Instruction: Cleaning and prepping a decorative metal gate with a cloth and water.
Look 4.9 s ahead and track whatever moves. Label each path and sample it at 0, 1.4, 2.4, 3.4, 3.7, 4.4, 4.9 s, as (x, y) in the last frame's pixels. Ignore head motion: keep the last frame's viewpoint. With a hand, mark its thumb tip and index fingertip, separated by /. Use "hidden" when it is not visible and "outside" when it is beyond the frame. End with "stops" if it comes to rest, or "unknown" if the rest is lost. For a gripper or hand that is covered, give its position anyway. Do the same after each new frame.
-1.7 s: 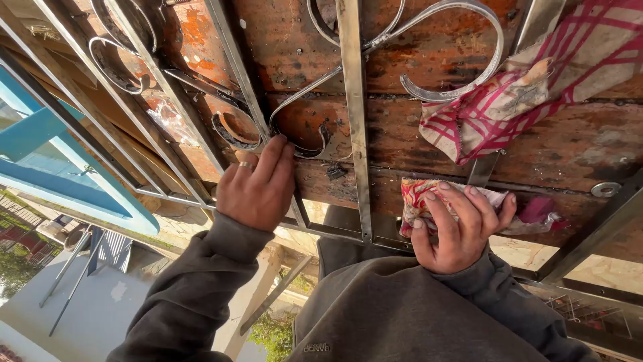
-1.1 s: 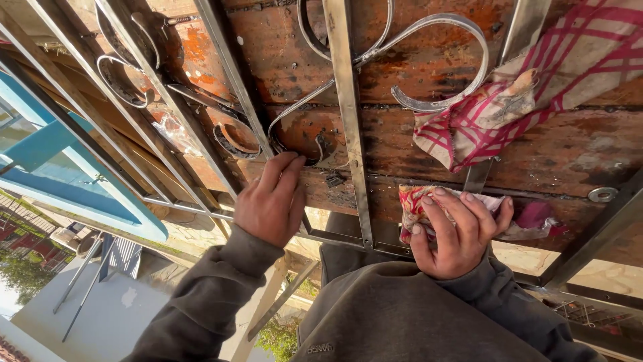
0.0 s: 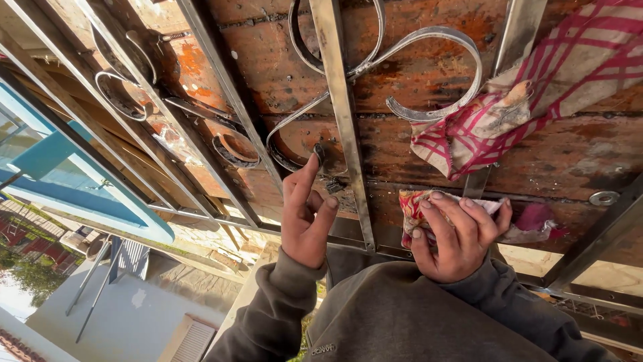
small red, yellow and white floral rag: (442, 210) (434, 202) (430, 200) (451, 209) (452, 207) stops
small black metal piece: (320, 153) (294, 162) hidden (323, 145) (326, 142) (329, 139) (324, 144)
left hand: (330, 202)/(315, 161) (276, 199)/(286, 173) (277, 181)/(280, 170) (341, 190)/(319, 156) (340, 186)/(322, 154) (352, 169)/(324, 135) (346, 185)/(320, 149)
right hand: (418, 231)/(425, 208) (412, 214)/(435, 187) (407, 209)/(426, 184) (426, 222)/(430, 197) stops

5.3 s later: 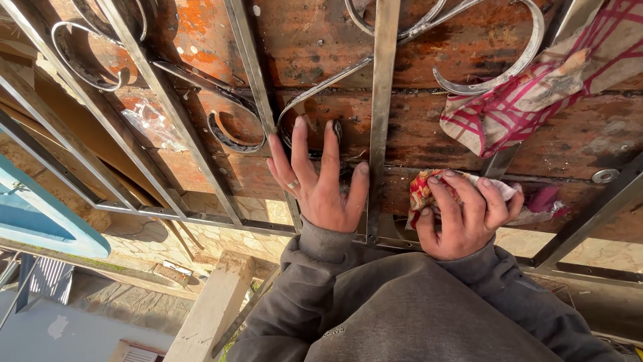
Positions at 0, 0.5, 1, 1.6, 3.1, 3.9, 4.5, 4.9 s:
small red, yellow and white floral rag: (450, 192) (451, 188) (449, 189) (450, 188) hidden (315, 193) stops
small black metal piece: (337, 130) (334, 131) (334, 123) (331, 125) (306, 133) hidden hidden hidden
left hand: (362, 167)/(334, 129) (349, 179)/(329, 142) (355, 158)/(328, 118) (361, 170)/(328, 125) (198, 203)/(193, 184) (211, 206)/(200, 189) (229, 212)/(220, 203) (228, 219)/(232, 205)
right hand: (430, 209)/(432, 186) (431, 206)/(432, 184) (430, 209)/(431, 184) (429, 205)/(432, 180) (310, 180)/(297, 150) (266, 192)/(266, 154) (265, 200)/(266, 158) (272, 195)/(260, 159)

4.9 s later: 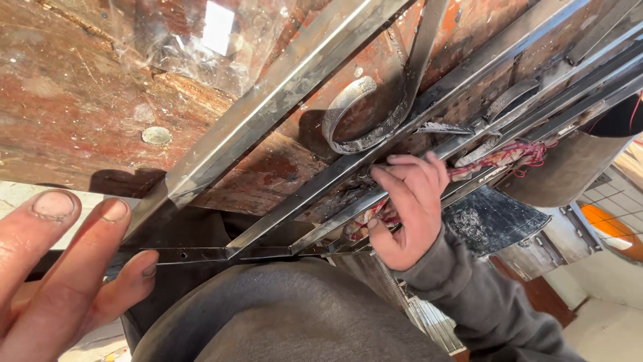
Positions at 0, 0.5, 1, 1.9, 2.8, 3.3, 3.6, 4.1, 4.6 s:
small black metal piece: hidden hidden hidden (405, 158) (400, 148) (397, 142) (402, 138) hidden hidden
left hand: (84, 268)/(108, 228) (77, 253)/(93, 241) (112, 296)/(92, 257) (131, 278)/(111, 236) (78, 333)/(73, 282) (69, 331)/(65, 290) (67, 331)/(67, 285) (47, 324)/(52, 279) (46, 317)/(47, 278)
right hand: (369, 220)/(369, 175) (382, 227)/(377, 179) (376, 230)/(377, 178) (393, 202)/(385, 162) (408, 192)/(391, 145) (394, 207)/(386, 153) (377, 223)/(388, 147) (373, 225)/(374, 148) (378, 207)/(370, 148)

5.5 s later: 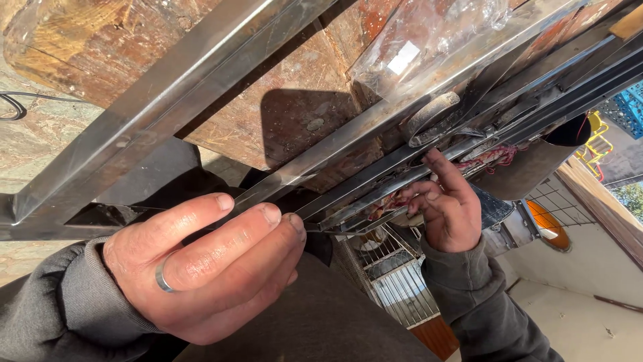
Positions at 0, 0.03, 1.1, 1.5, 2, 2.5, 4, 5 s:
small red, yellow and white floral rag: (390, 203) (390, 203) (390, 203) (390, 203) (390, 203) (390, 203) (416, 124) (293, 33)
small black metal piece: hidden hidden (440, 153) (440, 155) (440, 157) (439, 167) (413, 222) (471, 221)
left hand: (281, 256)/(292, 234) (280, 257)/(291, 234) (279, 262)/(292, 238) (291, 256)/(298, 234) (283, 258)/(291, 234) (286, 261)/(297, 242) (492, 185)/(502, 181) (470, 153)/(521, 123)
right hand: (435, 199)/(431, 152) (440, 197)/(433, 150) (433, 219)/(430, 158) (428, 218)/(456, 154) (415, 208)/(460, 159) (403, 194)/(431, 165) (415, 223)/(419, 220) (478, 225)/(480, 222)

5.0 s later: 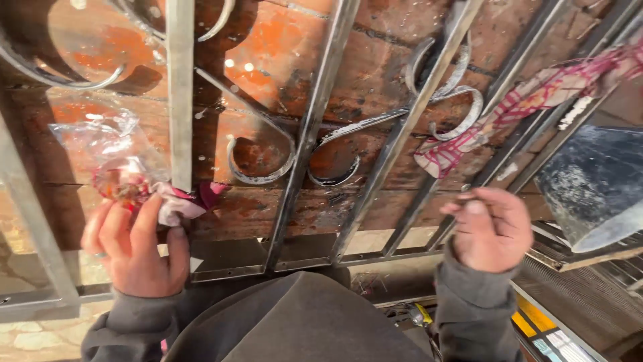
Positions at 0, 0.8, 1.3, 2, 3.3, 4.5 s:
small red, yellow and white floral rag: (156, 196) (161, 193) (162, 170) (131, 151) stops
small black metal piece: (459, 202) hidden hidden hidden outside (259, 123)
left hand: (170, 227)/(156, 200) (226, 222)/(215, 193) (258, 224)/(228, 216) (305, 312)/(277, 315) (209, 296)/(183, 294) (76, 223)/(40, 203)
right hand: (476, 203)/(482, 195) outside (597, 218)/(600, 210) (625, 147)/(626, 146) outside (247, 124)/(238, 115)

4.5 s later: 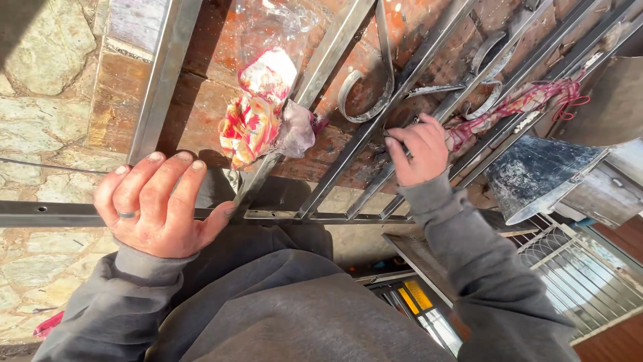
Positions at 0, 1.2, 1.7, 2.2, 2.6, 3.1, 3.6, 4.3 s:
small black metal piece: (406, 149) hidden hidden hidden hidden (412, 149) (434, 141) (421, 150)
left hand: (225, 197)/(197, 166) (215, 201)/(193, 171) (206, 202)/(188, 179) (194, 201)/(179, 178) (195, 200)/(182, 178) (411, 181)/(412, 159) (432, 150)/(432, 141) (420, 148)/(421, 140)
right hand: (386, 145)/(385, 135) (393, 176)/(384, 136) (405, 167)/(377, 133) (390, 177)/(378, 139) (388, 183)/(380, 146) (415, 189)/(426, 147) (441, 174)/(453, 156) (430, 169)/(435, 152)

